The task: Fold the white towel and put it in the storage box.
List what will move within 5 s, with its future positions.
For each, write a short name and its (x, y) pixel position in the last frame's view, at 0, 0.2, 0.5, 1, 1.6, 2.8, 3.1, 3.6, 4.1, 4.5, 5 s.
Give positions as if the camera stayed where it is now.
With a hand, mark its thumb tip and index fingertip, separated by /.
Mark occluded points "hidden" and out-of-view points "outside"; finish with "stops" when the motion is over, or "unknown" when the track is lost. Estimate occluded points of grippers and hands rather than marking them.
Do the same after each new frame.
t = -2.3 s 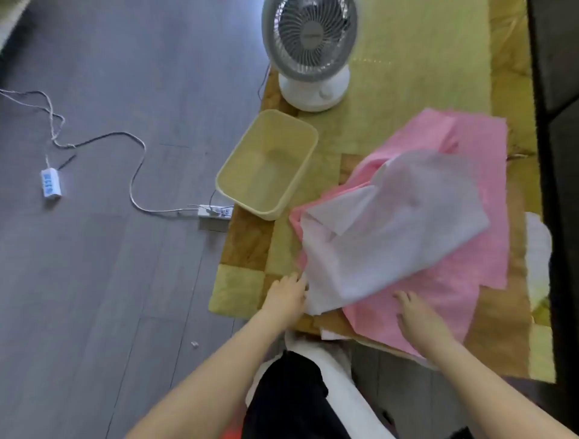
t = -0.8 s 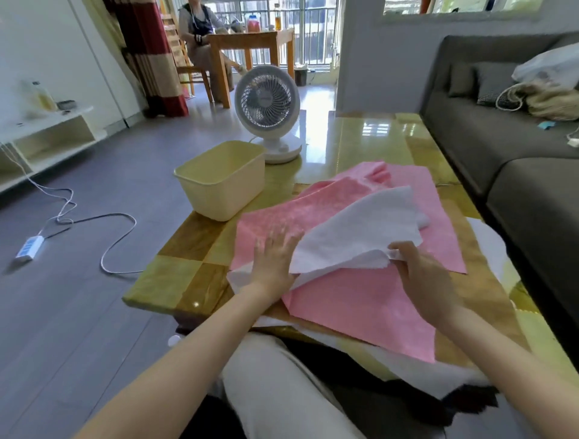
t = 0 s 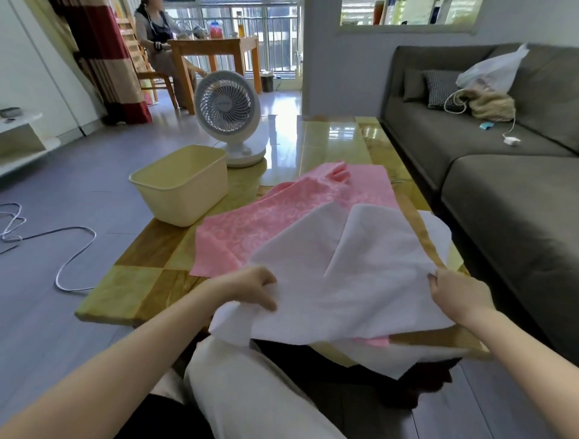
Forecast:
white towel: (344, 281) (343, 261) (330, 259) (354, 260) (318, 272) (293, 297) (273, 288) (289, 287) (296, 273) (296, 276) (292, 277)
left hand: (277, 305)/(274, 303) (276, 223)/(275, 224) (295, 219)/(289, 202) (258, 277)/(245, 267) (165, 290)/(180, 272) (220, 242)/(222, 236) (176, 251)/(181, 241) (246, 265)/(242, 259) (243, 224)/(246, 226) (243, 215)/(247, 220) (245, 215)/(249, 221)
right hand: (432, 269)/(435, 286) (428, 229)/(432, 238) (328, 231)/(334, 211) (306, 270)/(311, 269) (261, 291)/(265, 279) (294, 226)/(297, 226) (255, 227)/(251, 207) (314, 262)/(319, 257) (329, 222)/(333, 222) (323, 211)/(326, 211) (325, 212)/(327, 211)

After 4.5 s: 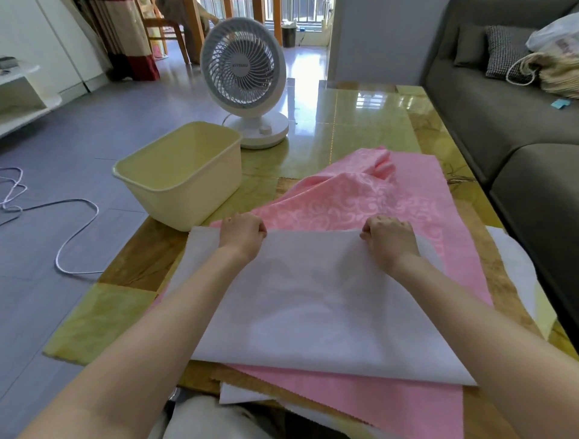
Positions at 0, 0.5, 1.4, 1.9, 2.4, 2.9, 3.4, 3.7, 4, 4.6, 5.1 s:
white towel: (321, 303) (316, 300) (309, 297) (319, 316) (330, 343) (319, 324) (317, 321) (317, 319) (316, 318) (331, 323) (332, 326)
left hand: (259, 226)/(264, 231) (261, 224)/(266, 230) (307, 357)/(302, 335) (271, 344)/(266, 355) (282, 308)/(268, 319) (271, 277)/(268, 284) (276, 279)/(273, 279) (274, 275)/(274, 276) (275, 274)/(276, 275) (199, 330)/(191, 311) (189, 343)/(156, 320)
right hand: (365, 228)/(368, 227) (368, 228)/(368, 224) (331, 390)/(333, 354) (399, 358)/(389, 355) (393, 309)/(399, 306) (375, 281)/(378, 278) (357, 283)/(363, 280) (360, 280)/(364, 276) (350, 289)/(336, 273) (244, 341)/(255, 299) (240, 343)/(252, 300)

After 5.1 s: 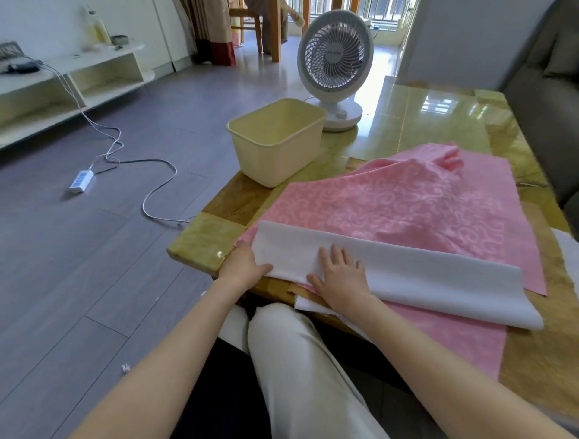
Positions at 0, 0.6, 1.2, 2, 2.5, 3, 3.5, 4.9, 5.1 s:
white towel: (389, 274) (403, 275) (426, 280) (401, 278) (378, 279) (356, 269) (359, 272) (342, 270) (339, 268)
left hand: (271, 265)/(246, 245) (331, 237)/(323, 236) (348, 261)/(349, 252) (308, 236)/(318, 215) (276, 256)/(281, 235) (382, 282)/(382, 259) (385, 282)/(385, 258) (349, 254)/(342, 266) (338, 260)/(333, 273)
right hand: (310, 273)/(322, 244) (342, 240)/(334, 235) (373, 280)/(368, 281) (353, 267)/(356, 258) (332, 279)/(331, 265) (424, 290)/(430, 272) (447, 294)/(472, 299) (389, 274)/(390, 259) (373, 284)/(381, 254)

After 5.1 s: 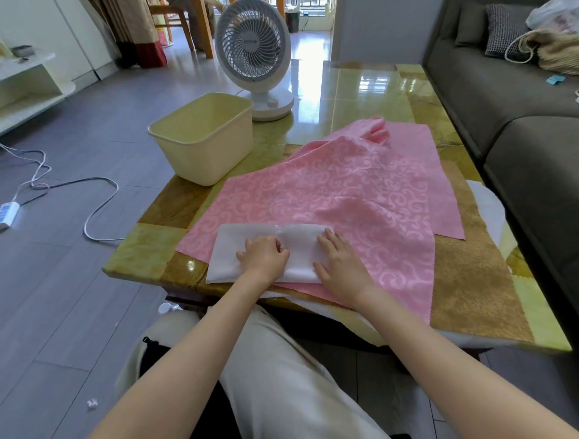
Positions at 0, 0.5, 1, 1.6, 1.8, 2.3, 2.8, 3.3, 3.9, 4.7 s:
white towel: (282, 252) (280, 253) (279, 251) (306, 242) (308, 242) (310, 250) (295, 199) (249, 155) (243, 145) (187, 147)
pale yellow plastic storage box: (204, 139) (204, 139) (204, 139) (204, 139) (204, 139) (204, 139) (204, 139) (200, 129) (199, 144) (202, 179)
left hand: (281, 245)/(277, 258) (270, 237)/(265, 238) (219, 251)/(202, 247) (300, 226)/(305, 235) (314, 251)/(322, 243) (289, 259)/(282, 236) (251, 246)/(252, 242) (182, 158)/(190, 137) (209, 160)/(212, 157) (186, 190)/(183, 186)
right hand: (316, 260)/(320, 231) (313, 262)/(309, 237) (259, 284)/(262, 256) (313, 217)/(311, 244) (332, 240)/(333, 244) (330, 249)/(335, 266) (304, 184)/(310, 188) (257, 136)/(265, 141) (249, 124)/(256, 126) (192, 132)/(204, 136)

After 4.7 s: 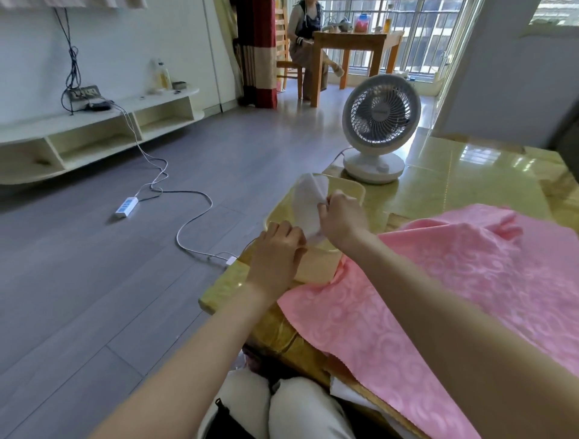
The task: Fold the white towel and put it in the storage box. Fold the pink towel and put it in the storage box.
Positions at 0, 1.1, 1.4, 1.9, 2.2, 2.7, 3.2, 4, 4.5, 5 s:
white towel: (309, 208) (320, 229) stops
pink patterned towel: (439, 303) (448, 324) (450, 323) (458, 324) (463, 361) (462, 347) (438, 298) (437, 310) (440, 351) (424, 337)
pale yellow plastic storage box: (312, 240) (309, 221) stops
left hand: (299, 251)/(298, 247) (338, 361)/(353, 333) (340, 326)/(345, 330) (403, 398)/(398, 411) outside (412, 306)/(416, 307) (408, 268)/(419, 247) (372, 332)/(401, 327) (356, 404)/(372, 380) (504, 430)/(514, 403)
right hand: (323, 198)/(330, 202) (346, 373)/(369, 338) (385, 377)/(378, 355) (505, 430)/(498, 410) outside outside/(569, 355) (505, 296)/(511, 255) (518, 377)/(483, 333) outside/(448, 424) outside

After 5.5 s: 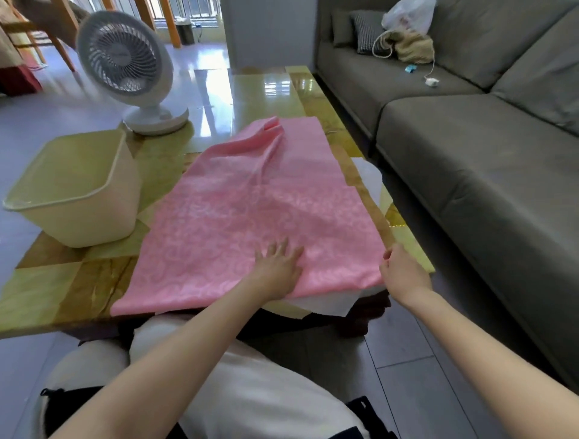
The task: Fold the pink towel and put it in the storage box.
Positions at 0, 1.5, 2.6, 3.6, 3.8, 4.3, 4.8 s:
pink patterned towel: (258, 240) (276, 240) (264, 236) (259, 231) (261, 236) (264, 250) (266, 246)
left hand: (300, 264)/(300, 243) (235, 188)/(236, 191) (245, 205)/(250, 199) (220, 269)/(229, 258) (217, 266)/(218, 271) (214, 230)/(214, 241) (224, 222)/(223, 225)
right hand: (389, 256)/(389, 256) (323, 192)/(323, 186) (279, 217)/(270, 199) (305, 261)/(291, 255) (311, 257)/(305, 259) (297, 220)/(297, 220) (292, 209)/(294, 210)

